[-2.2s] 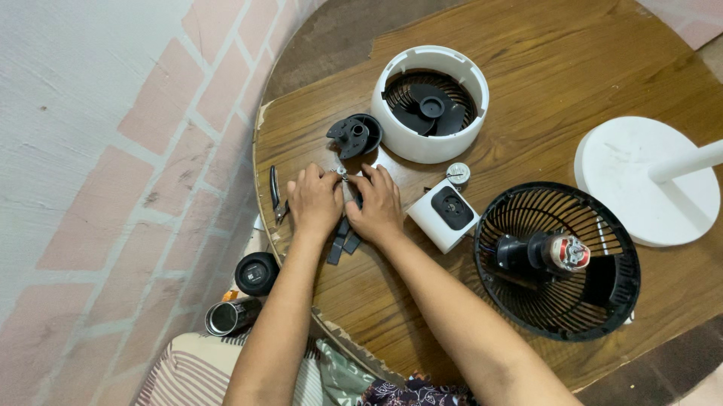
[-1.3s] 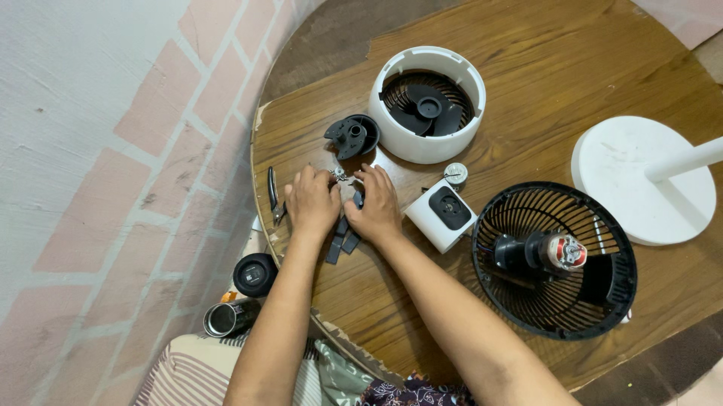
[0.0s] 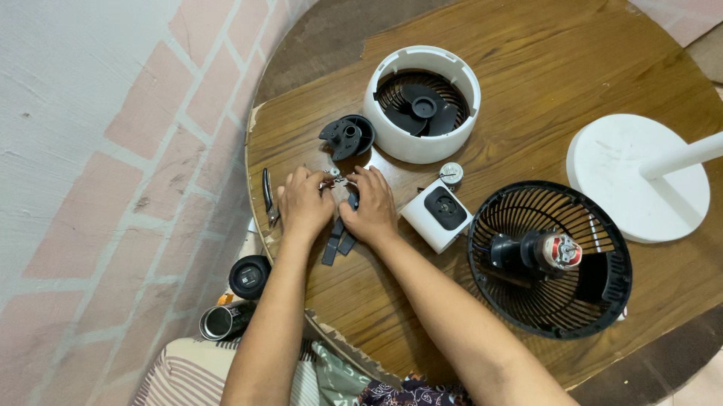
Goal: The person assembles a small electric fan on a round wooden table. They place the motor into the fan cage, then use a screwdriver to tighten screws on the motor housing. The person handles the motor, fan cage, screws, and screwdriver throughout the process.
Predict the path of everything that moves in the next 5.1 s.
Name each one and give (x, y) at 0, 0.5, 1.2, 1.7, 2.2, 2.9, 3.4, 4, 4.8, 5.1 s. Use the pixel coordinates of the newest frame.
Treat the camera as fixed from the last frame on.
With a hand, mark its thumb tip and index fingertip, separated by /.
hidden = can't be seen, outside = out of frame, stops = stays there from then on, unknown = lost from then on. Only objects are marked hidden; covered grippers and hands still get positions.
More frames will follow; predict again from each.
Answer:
left hand: (326, 192)/(329, 181) (328, 188)/(333, 180) (338, 182)/(337, 179) (337, 186)/(336, 182) (334, 189)/(327, 177) (341, 186)/(337, 182) (345, 185)/(341, 182) (298, 177)/(291, 174) (296, 208)/(291, 204) (313, 200)/(308, 191)

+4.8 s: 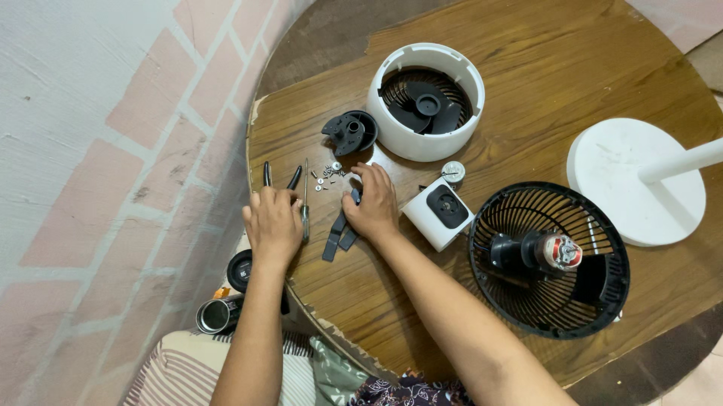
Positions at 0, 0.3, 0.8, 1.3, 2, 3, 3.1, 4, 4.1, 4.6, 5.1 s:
left hand: (300, 204)/(294, 199) (317, 196)/(312, 187) (328, 180)/(323, 176) (334, 178)/(326, 174) (283, 199)/(276, 196) (303, 214)/(288, 188) (294, 212)/(281, 186) (291, 205)/(289, 195) (291, 207)/(291, 197) (293, 210)/(294, 204) (299, 230)/(299, 228)

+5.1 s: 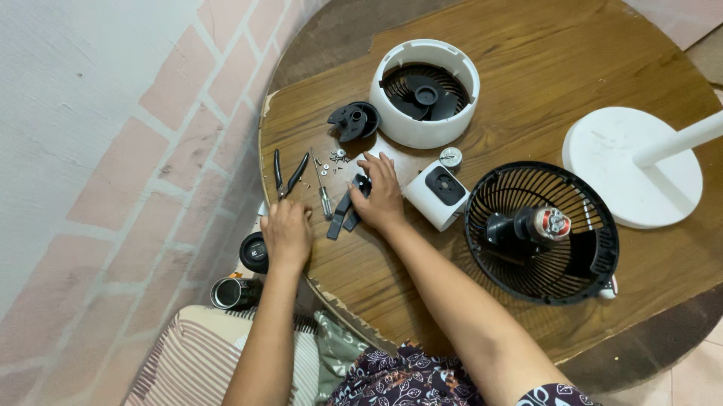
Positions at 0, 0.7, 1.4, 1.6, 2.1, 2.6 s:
black fan cage with motor: (541, 232) (541, 232) (548, 232) (546, 225) (535, 240) (526, 236)
left hand: (307, 213)/(307, 211) (381, 237)/(381, 233) (548, 276)/(552, 271) (544, 261)/(544, 255) (581, 277)/(584, 268) (597, 295)/(601, 284)
right hand: (352, 185)/(360, 162) (402, 271)/(406, 242) (635, 304)/(654, 289) (620, 312)/(627, 296) (596, 288)/(643, 277) (597, 292)/(676, 268)

